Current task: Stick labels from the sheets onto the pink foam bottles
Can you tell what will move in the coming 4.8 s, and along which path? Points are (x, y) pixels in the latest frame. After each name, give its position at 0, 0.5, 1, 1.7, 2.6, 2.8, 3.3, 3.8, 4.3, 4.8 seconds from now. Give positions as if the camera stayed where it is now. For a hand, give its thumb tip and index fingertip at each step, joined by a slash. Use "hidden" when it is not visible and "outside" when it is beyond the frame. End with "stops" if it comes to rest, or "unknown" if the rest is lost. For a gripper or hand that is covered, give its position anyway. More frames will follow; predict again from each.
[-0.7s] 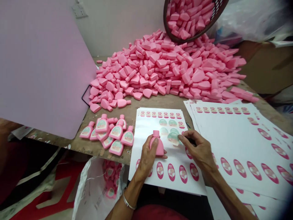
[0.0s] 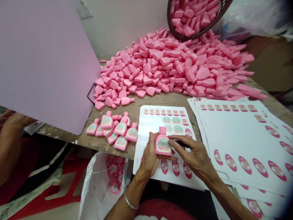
black tweezers: (179, 143) (178, 141) (178, 128) (176, 86) (191, 137) (193, 137) (191, 139) (192, 137) (197, 140) (199, 142)
pink foam bottle: (163, 143) (163, 142) (160, 149) (132, 132) stops
pink foam bottle: hidden hidden hidden (173, 86) (176, 140) (175, 140) (175, 139) (175, 139) stops
mint green label: (164, 145) (164, 144) (161, 151) (132, 133) stops
left hand: (152, 132)/(165, 131) (159, 135)/(166, 132) (167, 149)/(166, 145) (136, 125)/(135, 117) (183, 134)/(181, 136) (181, 135)/(180, 136) (180, 134)/(179, 135) (180, 133)/(180, 134) (178, 132)/(178, 133) (165, 129)/(177, 133)
right hand: (170, 142)/(168, 138) (170, 140)/(168, 136) (169, 135)/(171, 121) (173, 88)/(176, 89) (190, 136)/(190, 139) (189, 137)/(190, 139) (186, 137)/(189, 138) (189, 136)/(190, 137) (189, 138)/(195, 140) (188, 138)/(184, 135)

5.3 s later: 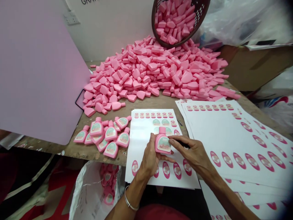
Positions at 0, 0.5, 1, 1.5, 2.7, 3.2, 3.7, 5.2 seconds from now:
black tweezers: (180, 143) (179, 142) (178, 141) (186, 129) (154, 110) (163, 116) (154, 120) (154, 120)
pink foam bottle: (163, 142) (161, 141) (160, 140) (160, 142) (74, 135) (81, 137) (83, 136) hidden
pile of labelled pink bottles: (103, 135) (103, 135) (103, 135) (103, 135) (103, 135) (103, 135) (102, 137) (91, 156)
mint green label: (164, 144) (163, 144) (161, 142) (161, 144) (74, 136) (80, 138) (82, 136) hidden
left hand: (154, 133)/(167, 135) (153, 132)/(168, 135) (164, 140)/(166, 135) (169, 147)/(167, 140) (76, 137)/(77, 133) (73, 133)/(79, 128) (75, 121)/(88, 122) (81, 144)/(88, 145)
right hand: (170, 141)/(168, 139) (169, 140)/(167, 138) (168, 139)/(166, 137) (176, 135)/(178, 124) (150, 111)/(154, 110) (161, 118)/(164, 112) (129, 150)/(125, 126) (106, 171)/(103, 148)

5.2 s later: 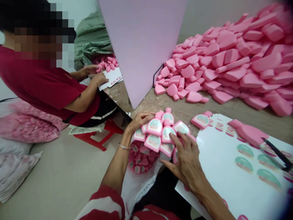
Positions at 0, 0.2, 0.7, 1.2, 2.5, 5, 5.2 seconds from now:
black tweezers: (277, 154) (277, 154) (277, 154) (277, 154) (277, 154) hidden (264, 129)
pile of labelled pink bottles: (160, 134) (150, 152) (145, 156) stops
left hand: (154, 117)/(157, 120) (145, 137)/(147, 142) (139, 149)/(139, 158) (163, 159)/(166, 158) (137, 143)/(139, 144) (243, 163)/(229, 170) (254, 164)/(243, 170)
right hand: (162, 155)/(171, 134) (159, 160)/(160, 144) (164, 181)/(157, 167) (213, 183)/(206, 168) (204, 118)/(197, 111) unknown

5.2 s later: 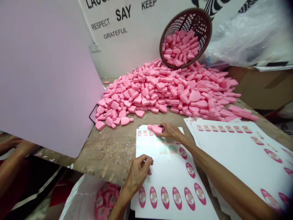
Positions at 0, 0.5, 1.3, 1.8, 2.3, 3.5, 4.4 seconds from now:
black tweezers: (161, 126) (182, 151) (184, 154) (182, 154) (194, 152) (186, 157) (186, 125)
pink foam bottle: (156, 129) (154, 157) (169, 156) (169, 156) (167, 151) (168, 156) (138, 152)
mint green label: (173, 149) (173, 149) (173, 149) (175, 157) (178, 149) (170, 158) (138, 154)
left hand: (150, 156)/(152, 163) (158, 152)/(159, 153) (175, 153)/(173, 153) (173, 152)/(172, 153) (169, 147)/(171, 148) (158, 146)/(172, 147) (141, 150)/(142, 152)
right hand: (158, 131)/(161, 126) (181, 149)/(178, 151) (182, 153)/(182, 155) (179, 154)/(181, 155) (186, 149)/(190, 151) (176, 154)/(174, 152) (176, 128)/(181, 123)

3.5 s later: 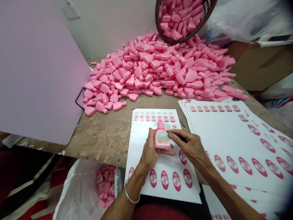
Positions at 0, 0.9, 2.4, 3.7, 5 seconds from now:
black tweezers: (179, 136) (180, 107) (165, 133) (166, 133) (175, 132)
pink foam bottle: (162, 137) (131, 135) (115, 129) stops
mint green label: (163, 139) (131, 136) (115, 129) stops
left hand: (152, 128)/(166, 128) (134, 132)/(136, 135) (153, 132)/(153, 133) (152, 132)/(153, 133) (149, 130)/(151, 131)
right hand: (169, 134)/(167, 132) (170, 110)/(175, 105) (166, 132)/(165, 134) (165, 132)/(166, 135) (167, 130)/(170, 130)

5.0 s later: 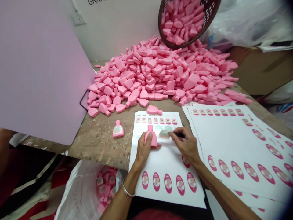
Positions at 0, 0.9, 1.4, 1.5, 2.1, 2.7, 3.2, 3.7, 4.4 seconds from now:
black tweezers: (178, 134) (170, 139) (168, 130) (166, 129) (165, 136) (168, 127) (169, 127) (170, 125) (173, 129)
pink foam bottle: (151, 137) (155, 139) (157, 143) (153, 146) (119, 136) stops
pink foam bottle: (154, 110) (154, 110) (154, 110) (154, 110) (154, 150) (154, 130) stops
mint green label: (164, 134) (155, 141) (157, 144) (154, 148) (119, 136) stops
left hand: (152, 133)/(154, 134) (145, 132)/(158, 135) (164, 147)/(162, 139) (159, 147)/(158, 141) (152, 144)/(152, 143) (157, 126)/(156, 127) (157, 125)/(156, 127) (157, 126)/(156, 127) (146, 125)/(158, 127)
right hand: (170, 133)/(173, 133) (162, 138)/(159, 137) (158, 136)/(163, 122) (156, 133)/(159, 121) (163, 141)/(158, 135) (167, 126)/(167, 128) (168, 126)/(168, 129) (166, 126)/(168, 127) (164, 130)/(163, 127)

